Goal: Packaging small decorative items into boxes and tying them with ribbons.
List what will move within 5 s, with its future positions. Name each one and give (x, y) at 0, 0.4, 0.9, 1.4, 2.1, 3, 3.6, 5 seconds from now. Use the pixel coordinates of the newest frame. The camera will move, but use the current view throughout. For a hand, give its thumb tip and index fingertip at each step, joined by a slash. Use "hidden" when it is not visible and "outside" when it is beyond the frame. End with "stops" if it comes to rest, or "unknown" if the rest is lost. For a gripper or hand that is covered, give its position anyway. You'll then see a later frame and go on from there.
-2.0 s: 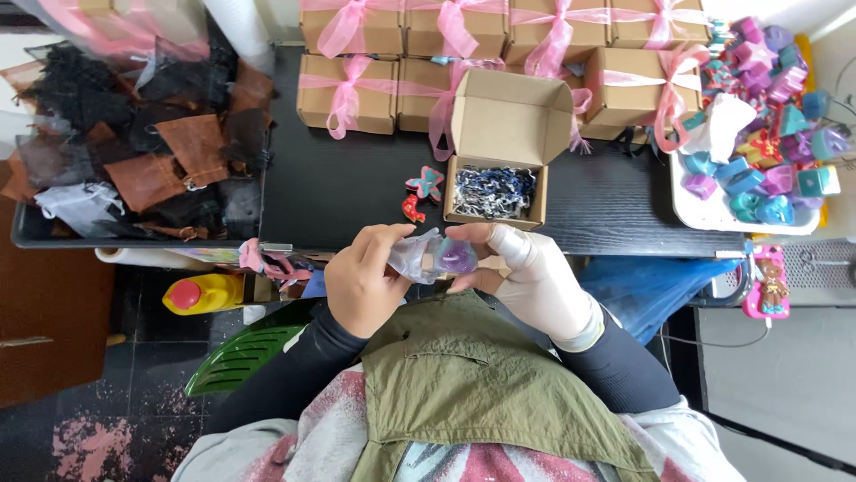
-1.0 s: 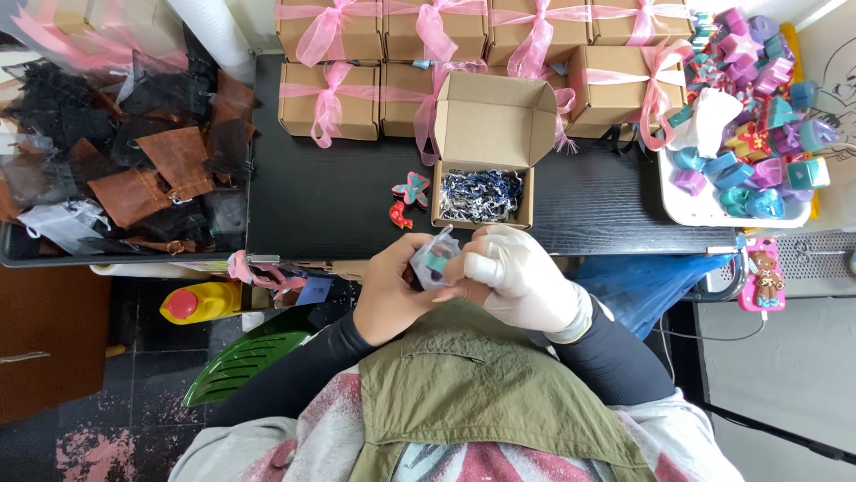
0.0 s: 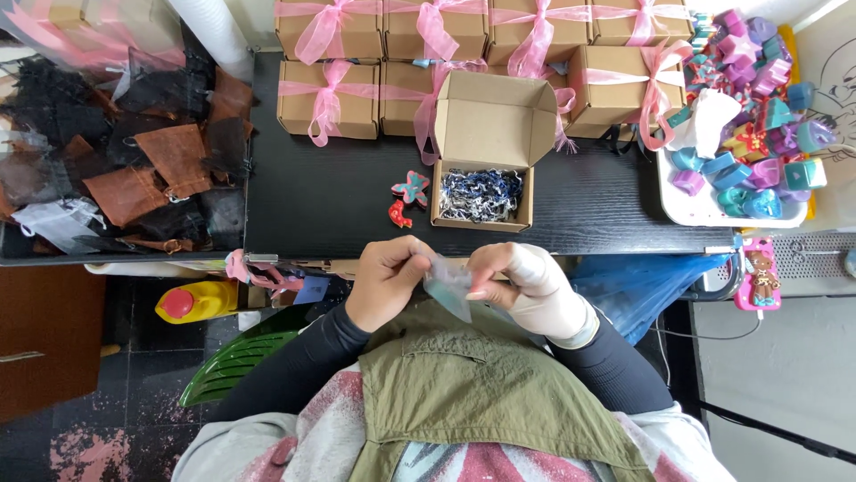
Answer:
purple and teal heart trinket: (449, 292) (456, 287) (478, 306) (472, 273) (482, 187) (466, 194) stops
white organza pouch: (448, 287) (458, 284) (485, 297) (481, 261) (489, 187) (471, 196) stops
pink and teal star trinket: (411, 189) (411, 189) (411, 189) (411, 189) (411, 189) (411, 189) (410, 173) (526, 275)
black organza pouch: hidden (417, 286) hidden hidden hidden hidden hidden (450, 233)
left hand: (429, 258)/(432, 269) (397, 241)/(416, 264) (444, 304)/(489, 255) (481, 298)/(461, 277) (459, 244)/(469, 231) (432, 223)/(424, 211) (423, 192)/(395, 187) (437, 222)/(449, 182)
right hand: (467, 299)/(479, 283) (518, 314)/(540, 303) (554, 272)/(565, 264) (484, 282)/(486, 248) (504, 184)/(511, 174) (486, 186)/(491, 172) (504, 198)/(513, 202) (568, 294)/(518, 248)

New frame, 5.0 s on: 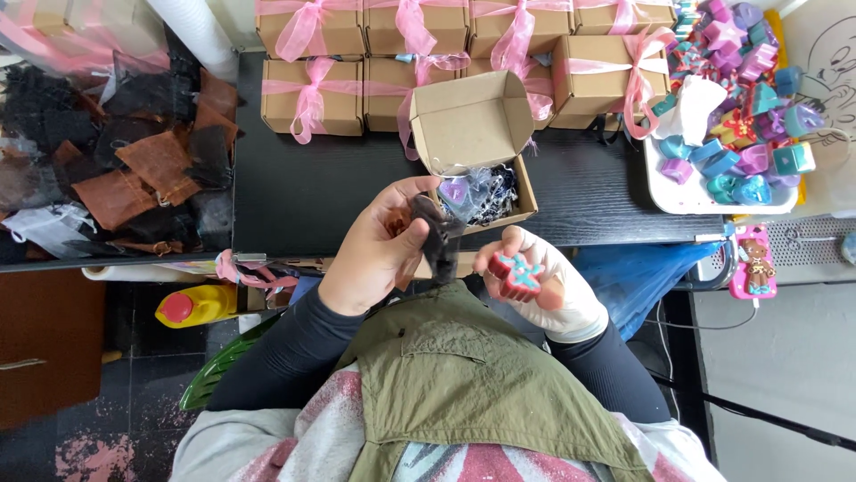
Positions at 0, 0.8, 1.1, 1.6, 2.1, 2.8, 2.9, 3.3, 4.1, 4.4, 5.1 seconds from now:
pink and teal star trinket: (516, 274) (493, 299) (492, 282) (496, 279) (494, 280) (499, 278) (495, 281) (540, 244) (494, 256) (489, 257) (486, 256)
black organza pouch: (439, 234) (423, 205) (437, 216) (442, 232) (443, 235) (449, 245) (445, 252) (418, 236) (440, 248) (444, 250) (448, 253)
brown organza pouch: (397, 222) (383, 227) (399, 237) (409, 252) (411, 258) hidden hidden hidden hidden hidden hidden
left hand: (424, 223)/(436, 182) (419, 218)/(403, 186) (428, 234)/(409, 164) (429, 246)/(406, 167) (434, 248)/(436, 208) (455, 272)/(448, 249) (454, 259)/(451, 250) (429, 240)/(426, 251) (448, 246)/(448, 259) (454, 252)/(460, 260) (459, 268)/(482, 236)
right hand: (557, 292)/(508, 247) (482, 353)/(470, 284) (466, 320)/(480, 255) (479, 325)/(478, 255) (495, 332)/(476, 265) (482, 317)/(476, 253) (479, 313)/(474, 255) (526, 283)/(528, 205) (472, 299)/(503, 222) (466, 288)/(513, 234) (475, 273)/(490, 231)

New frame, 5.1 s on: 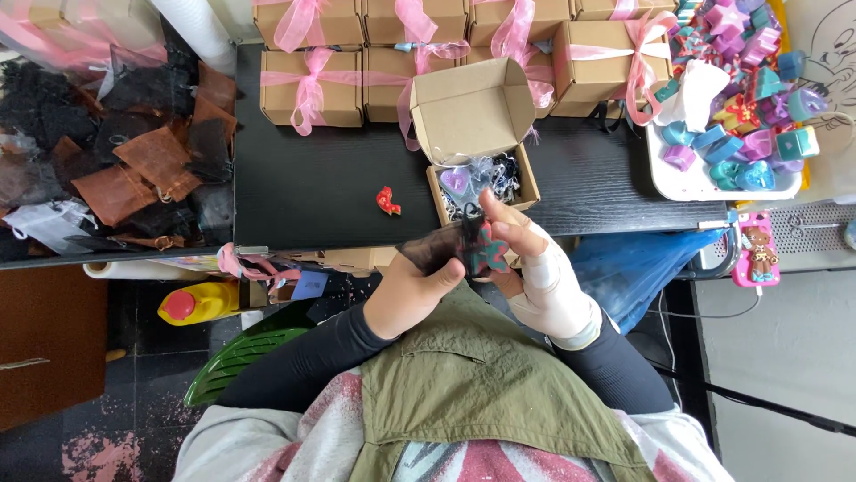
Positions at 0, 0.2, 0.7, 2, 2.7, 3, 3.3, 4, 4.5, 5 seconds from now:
open cardboard box with shredded paper: (481, 170) (481, 170) (481, 170) (481, 170) (481, 170) (481, 170) (481, 170) (481, 170) (492, 176) (496, 188)
pink and teal star trinket: (488, 252) (490, 257) (480, 260) (491, 304) (472, 315) (461, 291) (451, 283) (474, 260) (556, 182) (515, 210)
black organza pouch: (449, 249) (449, 253) (450, 267) (486, 300) (474, 303) (463, 279) (455, 278) (469, 253) (550, 180) (503, 202)
left hand: (460, 264)/(483, 231) (460, 273)/(491, 255) (468, 287)/(484, 254) (460, 311)/(499, 287) (467, 272)/(456, 288) (453, 242)/(466, 249) (420, 219)/(452, 229) (409, 199)/(437, 208) (476, 239)/(473, 226) (450, 241)/(463, 230)
right hand: (478, 268)/(492, 226) (472, 282)/(498, 231) (493, 300)/(502, 257) (509, 325)/(519, 290) (499, 319)/(515, 292) (489, 275)/(495, 261) (514, 288)/(526, 270) (471, 279)/(504, 224) (557, 186)/(566, 162) (506, 213)/(508, 201)

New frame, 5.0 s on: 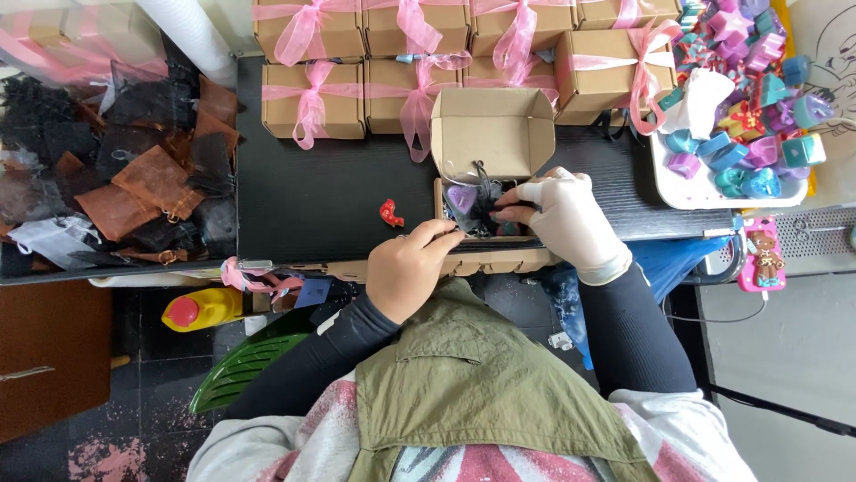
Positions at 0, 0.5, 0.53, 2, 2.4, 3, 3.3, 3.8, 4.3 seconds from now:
pink and teal star trinket: (507, 214) (499, 215) (499, 216) (480, 213) stops
black organza pouch: (495, 206) (490, 208) (489, 208) (473, 207) stops
red and yellow trinket: (391, 213) (391, 213) (391, 213) (477, 246) (467, 276) (448, 275) (471, 282) (501, 283) (504, 279)
brown organza pouch: hidden hidden hidden hidden (409, 235) (432, 256) (434, 308) (454, 281) (416, 302)
left hand: (444, 246)/(457, 235) (424, 234)/(406, 197) (418, 234)/(396, 194) (404, 231)/(422, 196) (400, 264)/(415, 191) (416, 265)/(432, 198) (427, 257)/(440, 280) (430, 273)/(422, 249) (424, 257)/(430, 247)
right hand: (500, 217)/(501, 205) (503, 211)/(514, 201) (503, 211)/(514, 201) (482, 264)/(479, 239) (474, 298)/(470, 273) (456, 298)/(461, 272) (489, 308)/(478, 290) (529, 297)/(509, 270) (531, 294)/(512, 280)

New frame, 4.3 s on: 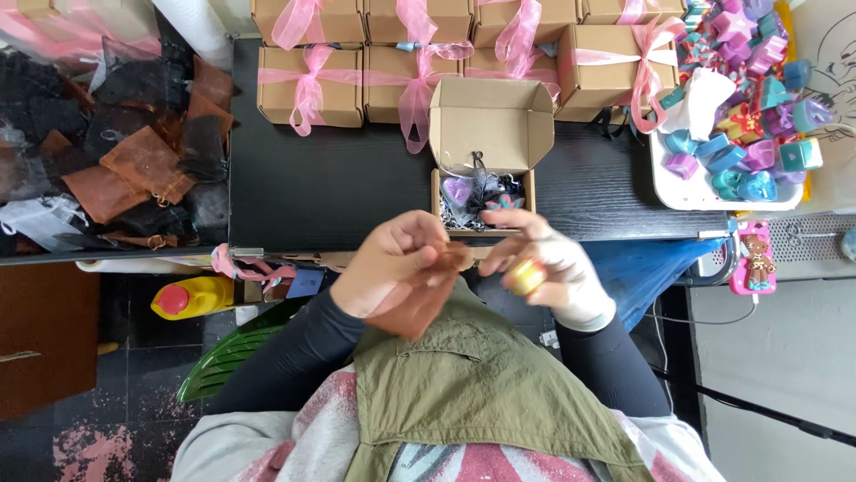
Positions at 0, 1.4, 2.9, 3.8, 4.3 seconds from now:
red and yellow trinket: (524, 277) (493, 306) (489, 291) (484, 287) (477, 269)
brown organza pouch: (421, 297) (453, 326) (432, 306) (448, 280) (455, 266)
left hand: (432, 252)/(438, 243) (452, 289)/(447, 281) (453, 275)/(428, 278) (451, 293)/(459, 255) (468, 291)/(465, 255)
right hand: (540, 293)/(520, 278) (496, 339)/(489, 308) (482, 315)/(476, 280) (479, 318)/(497, 284) (508, 280)/(487, 254)

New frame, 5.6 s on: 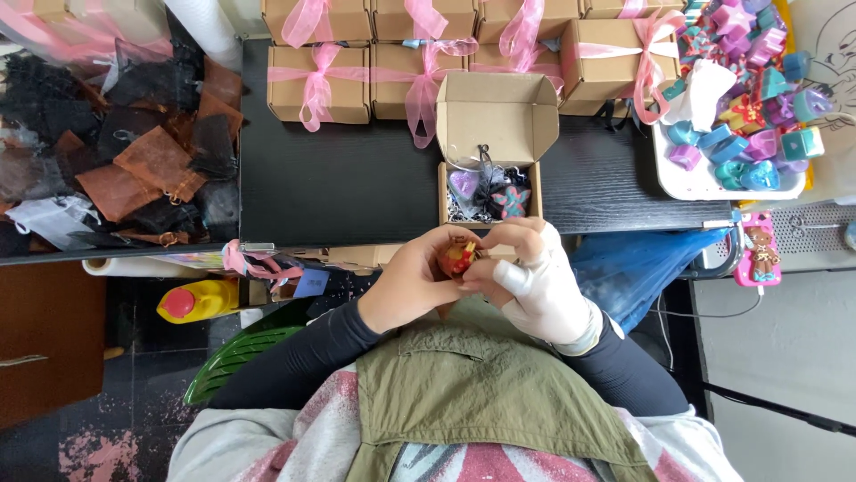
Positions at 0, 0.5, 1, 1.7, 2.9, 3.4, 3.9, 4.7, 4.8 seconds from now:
red and yellow trinket: (457, 257) (460, 258) (461, 263) (449, 280) (407, 254) (448, 269) (489, 224) stops
brown organza pouch: (453, 260) (455, 263) (458, 270) (461, 282) (422, 262) (460, 275) (507, 226) (487, 226) (488, 226)
left hand: (471, 289)/(476, 247) (475, 295)/(482, 243) (476, 301)/(485, 249) (452, 258)/(474, 258) (397, 206)/(401, 214) (436, 214)/(433, 223) (496, 244)/(492, 202) (472, 229)/(466, 224) (471, 223)/(464, 223)
right hand: (467, 287)/(470, 270) (476, 274)/(484, 258) (478, 273)/(496, 261) (495, 282)/(503, 270) (482, 299)/(505, 277) (477, 327)/(475, 238) (515, 222)/(515, 214) (500, 239)/(503, 224) (501, 240)/(505, 228)

